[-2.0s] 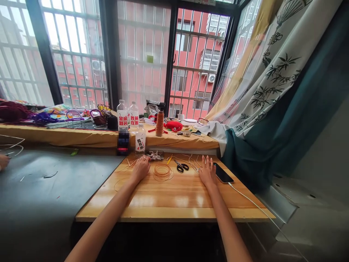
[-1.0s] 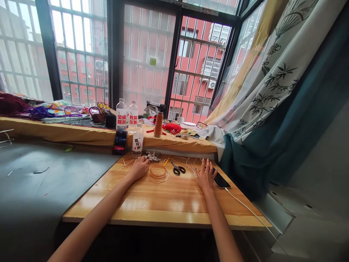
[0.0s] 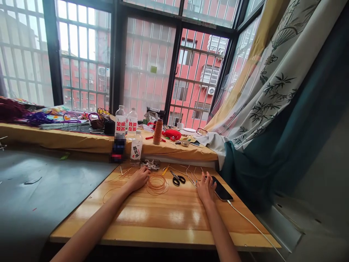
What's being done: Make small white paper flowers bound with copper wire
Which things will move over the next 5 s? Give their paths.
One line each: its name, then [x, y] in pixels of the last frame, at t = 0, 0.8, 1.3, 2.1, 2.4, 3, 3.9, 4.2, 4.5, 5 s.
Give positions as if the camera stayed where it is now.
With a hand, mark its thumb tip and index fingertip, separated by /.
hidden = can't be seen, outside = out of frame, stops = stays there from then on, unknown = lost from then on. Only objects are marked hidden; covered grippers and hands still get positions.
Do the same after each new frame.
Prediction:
left hand: [147, 176]/[150, 175] [146, 174]/[146, 174] [141, 167]/[141, 169] [144, 169]/[143, 171] stops
right hand: [200, 181]/[203, 173] [200, 183]/[202, 176] [200, 182]/[202, 177] [200, 182]/[203, 177] [200, 182]/[203, 177] [199, 182]/[202, 177] [199, 182]/[201, 179] [199, 182]/[200, 180] [196, 182]/[198, 181] [196, 182]/[197, 180]

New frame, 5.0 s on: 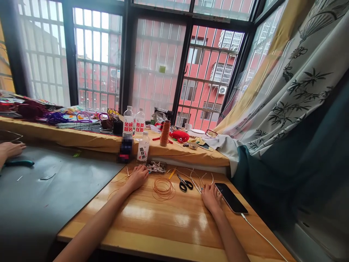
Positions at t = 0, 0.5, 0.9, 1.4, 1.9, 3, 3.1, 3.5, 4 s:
left hand: [148, 173]/[148, 175] [149, 174]/[148, 176] [149, 175]/[149, 175] [149, 179]/[149, 177] [149, 179]/[150, 178] [149, 179]/[150, 178] [151, 179]/[151, 179] [156, 183]/[157, 183] [150, 180]/[150, 180]
right hand: [205, 189]/[206, 187] [205, 190]/[206, 188] [205, 191]/[206, 189] [202, 192]/[204, 189] [200, 192]/[203, 189] [200, 192]/[202, 186] [201, 189]/[202, 183] [166, 188]/[165, 183] [192, 181]/[189, 177]

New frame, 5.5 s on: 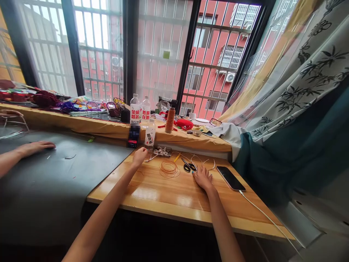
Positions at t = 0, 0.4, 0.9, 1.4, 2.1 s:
left hand: [147, 151]/[149, 152] [149, 158]/[149, 159] [155, 155]/[155, 155] [159, 161]/[160, 161] [159, 159]/[161, 159]
right hand: [195, 173]/[197, 167] [195, 173]/[197, 167] [186, 169]/[186, 162] [179, 161]/[178, 158] [182, 161]/[180, 162]

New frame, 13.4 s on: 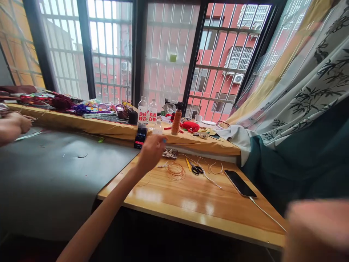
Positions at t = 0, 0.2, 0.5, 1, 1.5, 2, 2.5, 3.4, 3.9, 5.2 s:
small white paper strip: [162, 167] [162, 167] [162, 167] [162, 167] [162, 167] [170, 165] [171, 169] [174, 181] [172, 179] [174, 170]
thin yellow craft tool: [189, 164] [189, 164] [189, 164] [189, 164] [189, 160] [189, 161] [189, 162] [187, 159] [184, 159] hidden
left hand: [162, 150]/[163, 145] [164, 160]/[162, 161] [160, 164]/[159, 165] [158, 159]/[162, 157] [163, 157]/[164, 156] [166, 159]/[167, 159] [168, 160]/[168, 161] [169, 163]/[172, 163] [169, 161]/[170, 161] [171, 162]/[171, 164]

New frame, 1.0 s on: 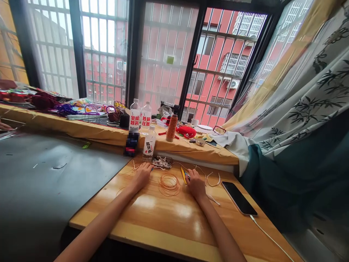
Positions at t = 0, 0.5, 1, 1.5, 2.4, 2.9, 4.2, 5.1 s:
small white paper strip: [158, 168] [158, 168] [164, 173] [165, 177] [167, 191] [165, 188] [168, 179] [168, 180]
thin yellow craft tool: [184, 175] [184, 171] [184, 171] [184, 173] [182, 169] [179, 169] hidden hidden
left hand: [150, 169]/[154, 167] [155, 167]/[157, 166] [159, 169]/[160, 169] [160, 171]/[161, 171] [162, 175]/[165, 174] [162, 172]/[163, 173] [164, 174]/[163, 175] [164, 176]/[163, 177]
right hand: [187, 175]/[187, 171] [186, 174]/[186, 176] [186, 174]/[187, 175] [186, 174]/[187, 176] [186, 171]/[184, 175] [184, 171]/[183, 174] [176, 176]/[173, 171] [175, 178]/[172, 176]

